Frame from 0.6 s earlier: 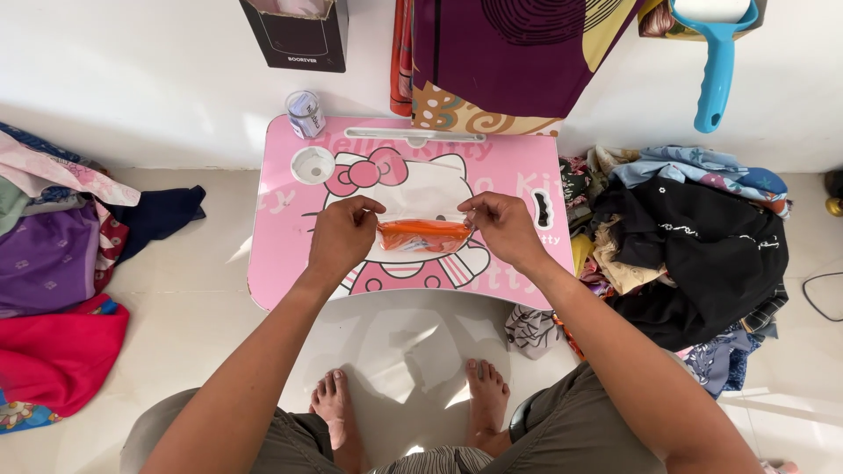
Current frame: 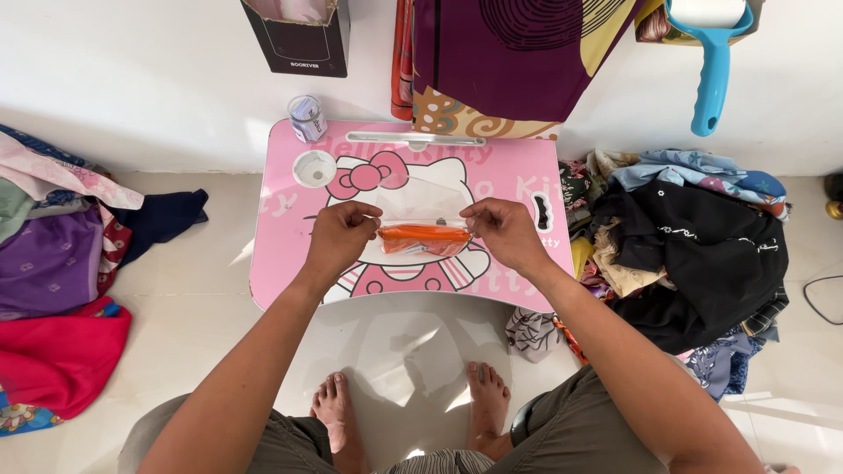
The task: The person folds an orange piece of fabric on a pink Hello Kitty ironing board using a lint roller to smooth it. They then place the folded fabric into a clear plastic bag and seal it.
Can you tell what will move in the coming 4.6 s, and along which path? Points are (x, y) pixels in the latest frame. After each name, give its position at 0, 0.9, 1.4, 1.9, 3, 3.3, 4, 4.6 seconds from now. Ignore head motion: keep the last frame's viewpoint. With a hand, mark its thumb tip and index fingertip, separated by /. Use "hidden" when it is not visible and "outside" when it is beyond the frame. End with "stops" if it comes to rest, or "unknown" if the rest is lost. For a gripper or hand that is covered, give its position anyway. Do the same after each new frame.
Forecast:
left hand: (373, 226)/(381, 217) (392, 232)/(386, 225) (388, 210)/(384, 223) (390, 227)/(378, 228) (422, 251)/(408, 220) stops
right hand: (474, 223)/(464, 215) (455, 229)/(458, 223) (439, 232)/(462, 203) (438, 243)/(458, 207) (408, 298)/(416, 221) (407, 294)/(414, 221) stops

